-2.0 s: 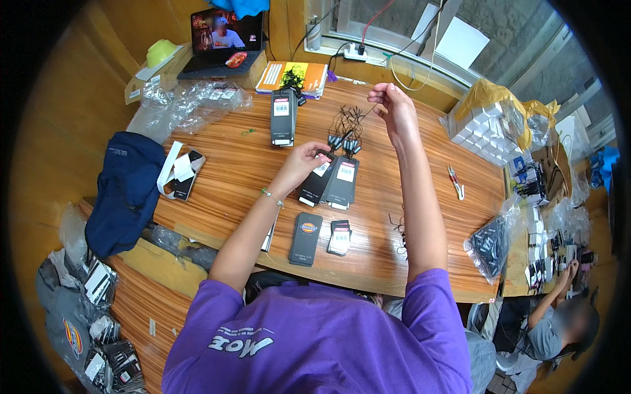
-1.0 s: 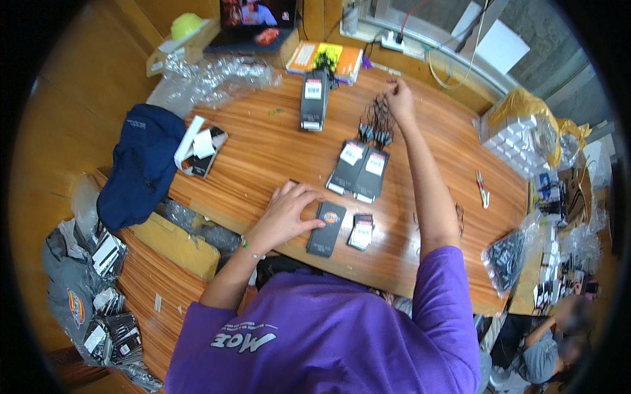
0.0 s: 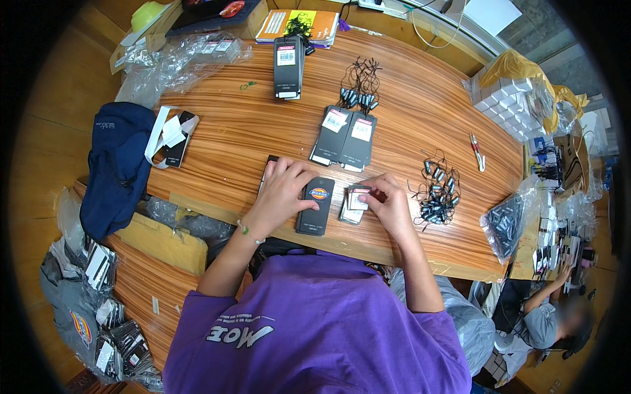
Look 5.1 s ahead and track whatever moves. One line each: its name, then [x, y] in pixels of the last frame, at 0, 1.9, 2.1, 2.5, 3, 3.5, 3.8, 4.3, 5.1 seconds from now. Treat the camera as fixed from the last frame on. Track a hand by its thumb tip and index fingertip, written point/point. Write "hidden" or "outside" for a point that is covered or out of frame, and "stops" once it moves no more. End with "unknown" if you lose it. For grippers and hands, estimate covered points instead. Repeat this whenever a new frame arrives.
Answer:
dark gray Dickies hang tag: [315, 206] [375, 220] [410, 227] [410, 226] [418, 217] [402, 191] [407, 175] [414, 169] [399, 139]
small barcode tag: [359, 198] [381, 213] [417, 223] [416, 222] [423, 212] [412, 181] [412, 170] [418, 167] [414, 178]
black cord with plastic seal: hidden [446, 187] [443, 182] [436, 184] [432, 176] [446, 183] [430, 176] [414, 187] [418, 182]
left hand: [317, 208]/[315, 175] [370, 208]/[377, 196] [416, 220]/[423, 216] [413, 220]/[422, 211] [415, 211]/[425, 202] [405, 180]/[410, 169] [404, 168]/[408, 155] [407, 174]/[411, 162] [409, 181]/[419, 174]
right hand: [363, 196]/[363, 185] [460, 180]/[459, 181] [475, 179]/[470, 177] [485, 173]/[478, 171] [484, 165]/[480, 165] [474, 177]/[482, 175] [423, 176]/[433, 176] [422, 175]/[431, 175] [427, 175]/[426, 171]

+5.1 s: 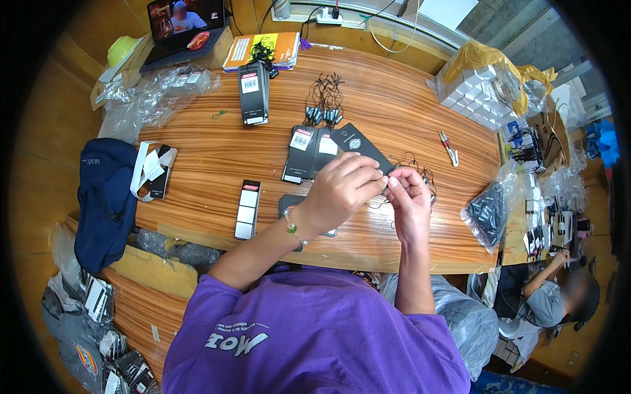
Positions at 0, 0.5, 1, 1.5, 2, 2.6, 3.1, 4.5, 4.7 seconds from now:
dark gray Dickies hang tag: [360, 149] [371, 199] [387, 190] [401, 196] [382, 208] [391, 207] [376, 208] [362, 173] [363, 180]
small barcode tag: [377, 184] [375, 192] [399, 189] [409, 193] hidden hidden hidden [360, 175] [360, 176]
black cord with plastic seal: [385, 187] [383, 193] [413, 189] [420, 189] [381, 198] [384, 203] hidden [363, 168] [362, 168]
narrow black tag with white labels: [247, 209] [247, 209] [245, 210] [248, 204] [388, 179] [393, 186] [359, 151] [369, 165] [374, 175]
left hand: [374, 187]/[382, 180] [371, 193]/[379, 178] [259, 198]/[257, 170] [255, 195]/[254, 175] [378, 184]/[377, 175] [379, 190]/[385, 183] [370, 199]/[378, 192] [360, 174]/[365, 162] [360, 173]/[364, 160]
right hand: [393, 180]/[392, 175] [450, 161]/[446, 155] [474, 179]/[471, 173] [449, 180]/[456, 172] [392, 186]/[404, 178] [395, 185]/[408, 176] [396, 179]/[393, 177] [407, 173]/[409, 167] [384, 177]/[390, 170]

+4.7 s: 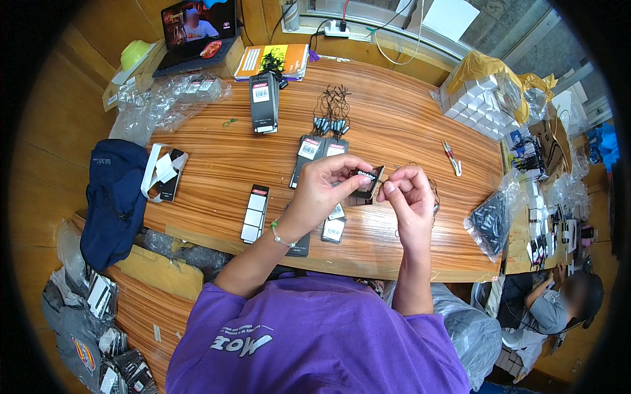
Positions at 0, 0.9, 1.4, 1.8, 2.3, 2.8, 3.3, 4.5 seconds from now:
dark gray Dickies hang tag: [367, 187] [365, 180] [363, 202] [358, 199] [358, 195] [349, 214] [350, 202] [333, 206]
black cord with plastic seal: [367, 175] [353, 161] [358, 166] [363, 172] [371, 180] [367, 188] [373, 180] [390, 159]
narrow black tag with white labels: [377, 181] [379, 182] [380, 183] hidden hidden hidden hidden [351, 213]
left hand: [364, 180]/[368, 168] [356, 164]/[358, 158] [358, 171]/[359, 162] [363, 177]/[364, 166] [367, 184]/[370, 173] [366, 192]/[370, 184] [373, 190]/[375, 165] [348, 188]/[371, 168]
right hand: [387, 184]/[393, 178] [414, 178]/[423, 172] [384, 190]/[395, 182] [388, 184]/[399, 175] [387, 184]/[399, 176] [377, 195]/[390, 186] [374, 188]/[373, 183] [383, 168]/[387, 162]

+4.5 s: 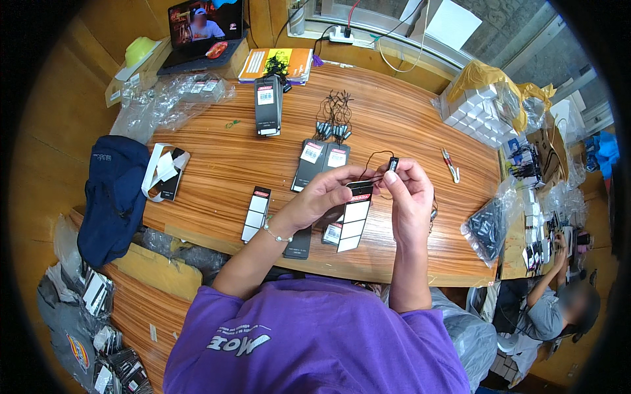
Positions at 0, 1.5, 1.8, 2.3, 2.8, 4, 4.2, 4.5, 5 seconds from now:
dark gray Dickies hang tag: [336, 209] [343, 183] [344, 197] [350, 202] [340, 198] [336, 169] stops
small barcode tag: hidden [340, 181] [345, 195] [348, 202] [338, 196] [338, 155] stops
black cord with plastic seal: [392, 164] [391, 163] [392, 160] [389, 172] [379, 172] [352, 124] [347, 124] [344, 126] [339, 129]
left hand: [352, 192]/[374, 173] [358, 202]/[361, 162] [363, 213]/[369, 168] [369, 225]/[362, 174] [352, 220]/[352, 189] [339, 153]/[339, 144] [337, 155]/[335, 144] [331, 155]/[329, 141] [296, 233]/[292, 198]
right hand: [385, 173]/[389, 168] [379, 171]/[384, 174] [382, 169]/[386, 169] [403, 164]/[396, 160] [435, 135]/[426, 138] [378, 61]/[374, 62] [363, 66]/[361, 68] [345, 74]/[346, 77] [346, 102]/[349, 104]

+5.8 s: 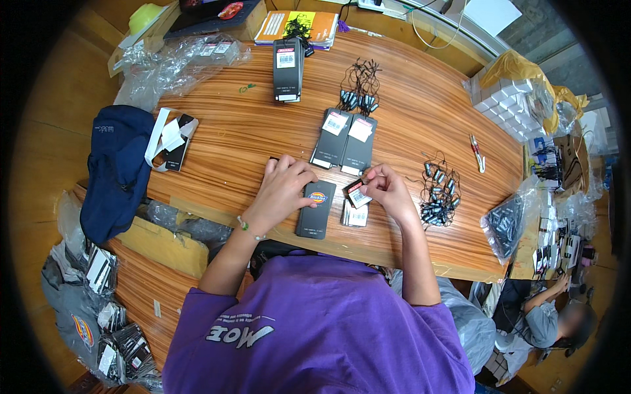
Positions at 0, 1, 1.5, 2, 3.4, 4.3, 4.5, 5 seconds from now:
dark gray Dickies hang tag: [315, 209] [341, 204] [348, 207] [404, 207] [396, 171] [404, 175] stops
small barcode tag: [358, 193] [337, 196] [347, 206] [408, 202] [394, 167] [399, 176] [402, 176] [419, 186]
black cord with plastic seal: hidden [438, 176] [440, 174] [417, 182] [398, 185] [395, 201] [402, 185] [422, 188]
left hand: [314, 207]/[313, 181] [331, 196]/[333, 184] [341, 204]/[346, 198] [405, 198]/[410, 193] [387, 174]/[386, 165] [392, 187]/[393, 181] [391, 184]/[395, 178] [399, 192]/[412, 186]
right hand: [362, 188]/[369, 179] [443, 177]/[444, 174] [447, 162]/[447, 162] [424, 180]/[423, 177] [402, 180]/[406, 182] [404, 178]/[403, 178] [406, 178]/[412, 172] [431, 181]/[429, 179]

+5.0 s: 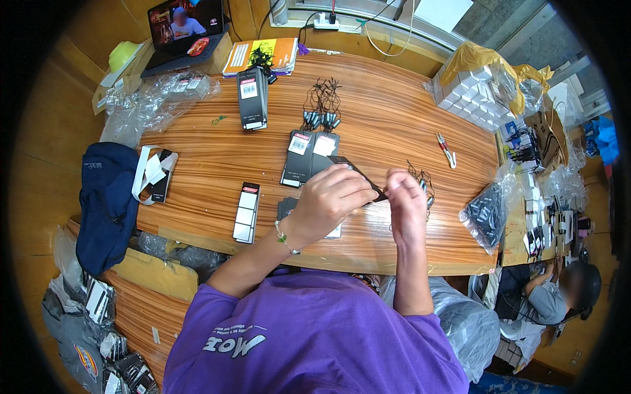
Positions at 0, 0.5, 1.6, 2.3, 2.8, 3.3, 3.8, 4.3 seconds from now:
dark gray Dickies hang tag: [361, 179] [392, 199] [373, 205] [372, 209] [368, 213] [372, 208] [374, 202] [378, 214]
small barcode tag: [380, 190] [397, 197] [377, 202] hidden hidden hidden [377, 197] [381, 204]
black cord with plastic seal: [385, 191] [404, 191] [386, 199] [386, 186] [391, 188] [372, 206] [370, 196] [386, 186]
narrow black tag with white labels: [246, 212] [246, 212] [375, 188] [386, 185] [352, 170] [355, 173] [369, 183] [361, 205]
left hand: [360, 198]/[372, 191] [315, 196]/[314, 173] [365, 192]/[369, 182] [371, 198]/[378, 189] [365, 197]/[373, 193] [363, 195]/[371, 190] [362, 188]/[364, 183] [375, 201]/[375, 187]
right hand: [392, 183]/[390, 182] [441, 174]/[440, 168] [384, 194]/[396, 182] [389, 189]/[395, 175] [416, 174]/[413, 172] [413, 173]/[410, 175] [431, 162]/[425, 160] [438, 167]/[433, 162]

